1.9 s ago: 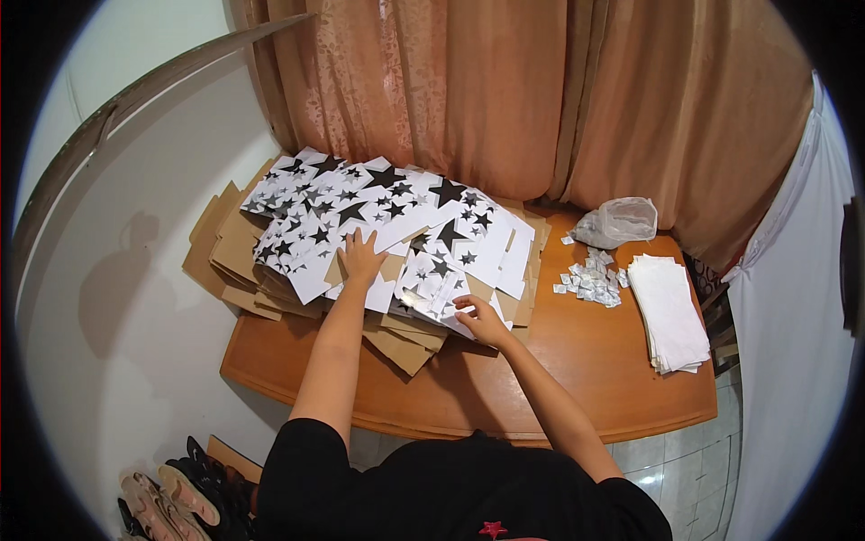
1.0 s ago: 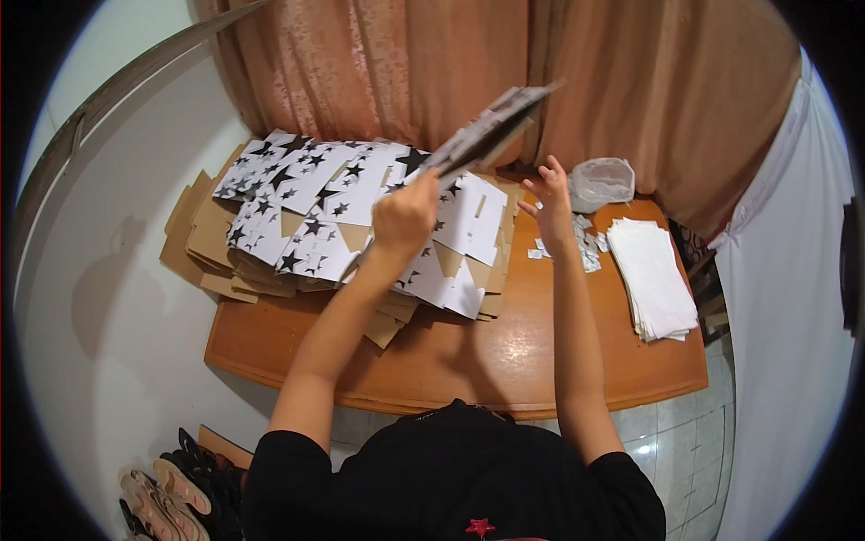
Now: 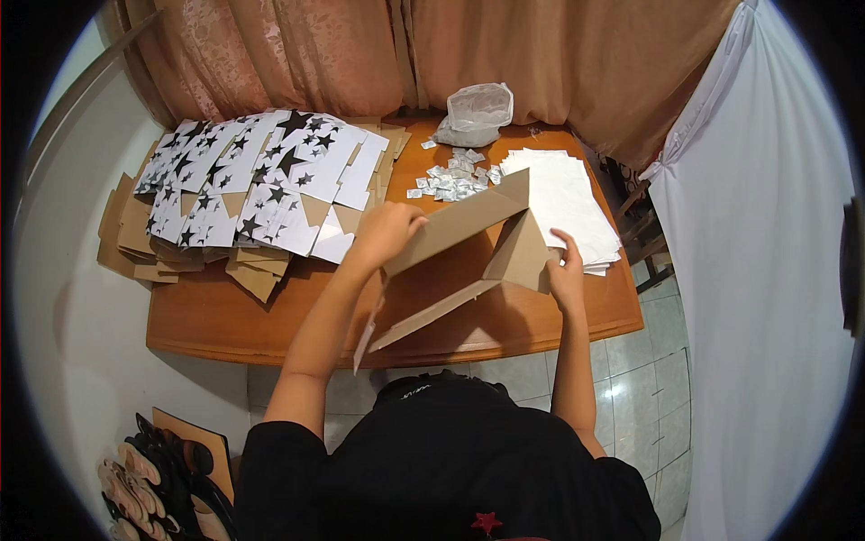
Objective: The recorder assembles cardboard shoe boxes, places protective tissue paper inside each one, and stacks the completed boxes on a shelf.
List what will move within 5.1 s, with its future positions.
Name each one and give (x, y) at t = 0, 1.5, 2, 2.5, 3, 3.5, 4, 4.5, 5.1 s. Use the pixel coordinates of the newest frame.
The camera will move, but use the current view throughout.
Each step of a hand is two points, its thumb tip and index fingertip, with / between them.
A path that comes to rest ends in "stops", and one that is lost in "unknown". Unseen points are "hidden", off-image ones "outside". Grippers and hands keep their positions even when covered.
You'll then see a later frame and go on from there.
star-patterned cardboard shoe box: (462, 257) (447, 277) (444, 275) (446, 278) (444, 281) (449, 279) (443, 279) (440, 281) (436, 276)
left hand: (425, 220)/(418, 221) (358, 292)/(351, 270) (403, 303)/(370, 277) (419, 330)/(367, 271) unknown
right hand: (552, 262)/(556, 232) (542, 276)/(540, 262) (514, 272)/(538, 254) (509, 270)/(526, 233) (514, 269)/(520, 229) (512, 290)/(509, 252) (560, 267)/(549, 270) (477, 285)/(499, 243) (469, 281)/(494, 235)

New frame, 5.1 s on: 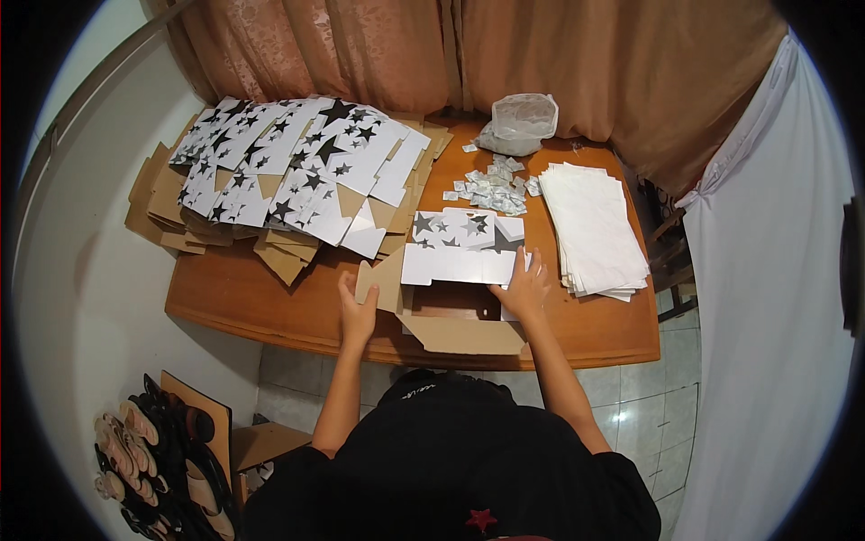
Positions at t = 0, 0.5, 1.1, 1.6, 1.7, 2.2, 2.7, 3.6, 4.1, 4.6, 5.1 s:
star-patterned cardboard shoe box: (462, 281) (463, 282) (466, 283) (469, 278) (470, 278) (468, 279) (468, 279) (443, 243) (465, 255) (463, 253) (467, 267)
left hand: (378, 285)/(357, 268) (455, 339)/(450, 299) (441, 366)/(452, 322) (438, 284)/(414, 259) (438, 284)/(408, 258) (438, 290)/(405, 258) (420, 300)/(409, 301) (489, 310)/(499, 293) (488, 314)/(485, 290) (413, 280)/(390, 259) (418, 277)/(395, 263)
right hand: (494, 290)/(525, 248) (493, 288)/(523, 250) (494, 285)/(528, 251) (504, 277)/(528, 250) (500, 283)/(528, 249) (498, 291)/(522, 253) (514, 284)/(543, 264) (540, 253)/(527, 255) (520, 268)/(520, 264) (529, 230)/(538, 229) (558, 245)/(530, 245)

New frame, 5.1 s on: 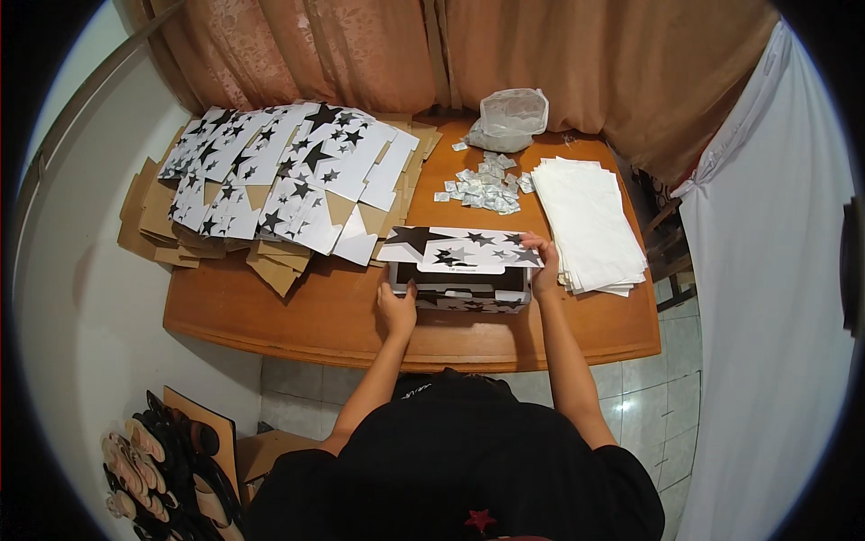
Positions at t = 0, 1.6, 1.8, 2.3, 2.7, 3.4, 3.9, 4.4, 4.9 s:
white tissue paper sheet: (588, 225) (591, 219) (597, 220) (561, 186) (471, 208) (456, 235) (454, 226) stops
left hand: (410, 283)/(386, 269) (555, 258)/(566, 246) (563, 248)/(565, 249) (526, 201)/(534, 198) (410, 232)/(428, 230) (413, 254)/(425, 239) (473, 281)/(464, 285) unknown
right hand: (551, 243)/(523, 244) (568, 265)/(585, 268) (571, 268)/(587, 268) (571, 269)/(576, 257) (501, 275)/(497, 275) (478, 238)/(480, 220) unknown

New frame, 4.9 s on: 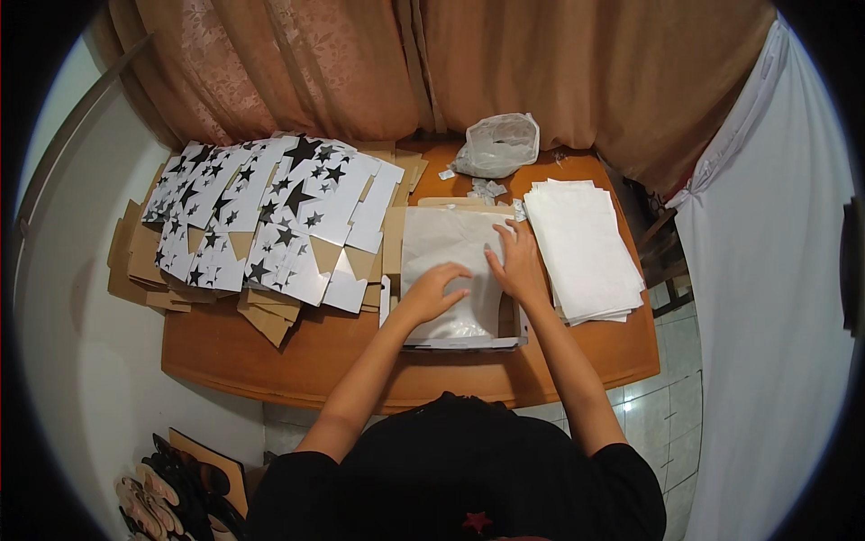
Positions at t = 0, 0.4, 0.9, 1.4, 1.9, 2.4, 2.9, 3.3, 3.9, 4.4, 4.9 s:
white tissue paper sheet: (453, 273) (455, 275) (451, 291) (454, 284) (455, 279) (450, 280) (453, 279) (459, 277) (454, 273) (447, 304) (444, 321)
small silica gel packet: hidden hidden (511, 209) (519, 200) (463, 291) (452, 319) stops
left hand: (470, 300)/(471, 285) (467, 261)/(457, 227) (467, 270)/(453, 244) (466, 264)/(452, 235) (412, 256)/(395, 243) (419, 252)/(401, 239) (431, 260)/(411, 238) (431, 261)/(411, 237) (412, 248)/(403, 236) (393, 293)/(400, 290) (431, 358)/(444, 318)
right hand: (489, 253)/(498, 226) (521, 223)/(523, 213) (499, 231)/(500, 222) (520, 216)/(520, 206) (466, 292)/(465, 288) (490, 259)/(508, 249) (487, 250)/(517, 236) (507, 246)/(522, 244) (502, 253)/(506, 248) (517, 300)/(511, 302) (474, 349)/(470, 310)

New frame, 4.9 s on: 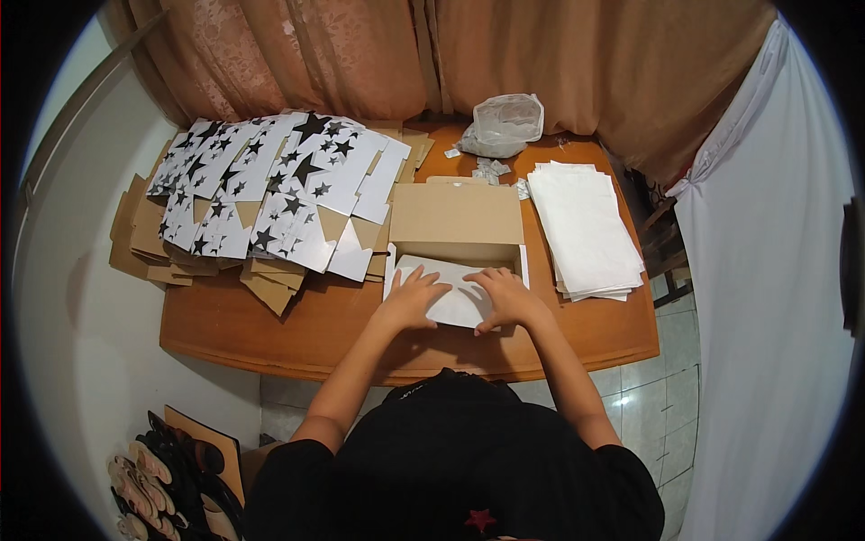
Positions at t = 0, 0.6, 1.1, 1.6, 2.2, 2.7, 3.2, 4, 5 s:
star-patterned cardboard shoe box: (457, 265) (457, 265) (457, 265) (457, 265) (459, 260) (460, 282) (454, 279) (468, 268) (466, 266)
white tissue paper sheet: (449, 291) (461, 256) (458, 275) (456, 282) (455, 286) (455, 286) hidden hidden hidden
left hand: (434, 328)/(448, 289) (453, 224)/(454, 220) (447, 259)/(456, 250) (452, 294)/(456, 277) (403, 280)/(387, 260) (414, 302)/(385, 271) (408, 310)/(388, 297) (457, 332)/(464, 305) (462, 303)/(449, 282)
right hand: (478, 318)/(475, 279) (498, 262)/(496, 255) (466, 293)/(460, 274) (490, 280)/(487, 260) (536, 228)/(533, 228) (550, 258)/(528, 258) (489, 312)/(500, 289) (498, 292)/(501, 270) (479, 299)/(483, 281)

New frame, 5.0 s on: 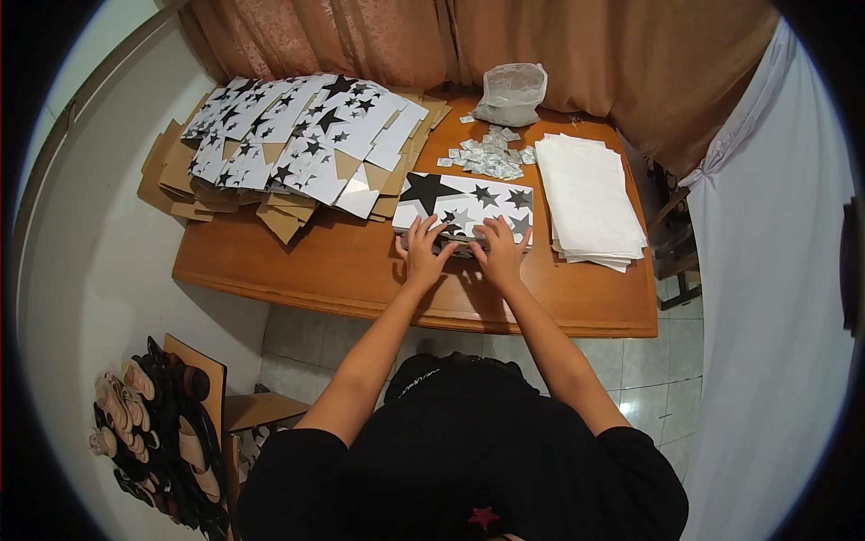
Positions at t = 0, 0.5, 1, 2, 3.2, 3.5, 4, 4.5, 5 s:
star-patterned cardboard shoe box: (464, 212) (464, 211) (465, 211) (465, 212) (464, 212) (463, 215) (457, 241) (447, 260) (325, 339)
left hand: (455, 247)/(446, 226) (459, 245)/(450, 227) (458, 242)/(449, 227) (459, 242)/(450, 226) (455, 242)/(453, 232) (453, 244)/(452, 236) (433, 258)/(400, 231) (419, 283)/(420, 280) (340, 397)/(315, 371)
right hand: (472, 245)/(478, 227) (471, 244)/(476, 236) (467, 244)/(474, 239) (467, 241)/(472, 236) (468, 239)/(477, 223) (499, 213)/(514, 191) (502, 249)/(516, 241) (485, 290)/(489, 267) (403, 401)/(383, 329)

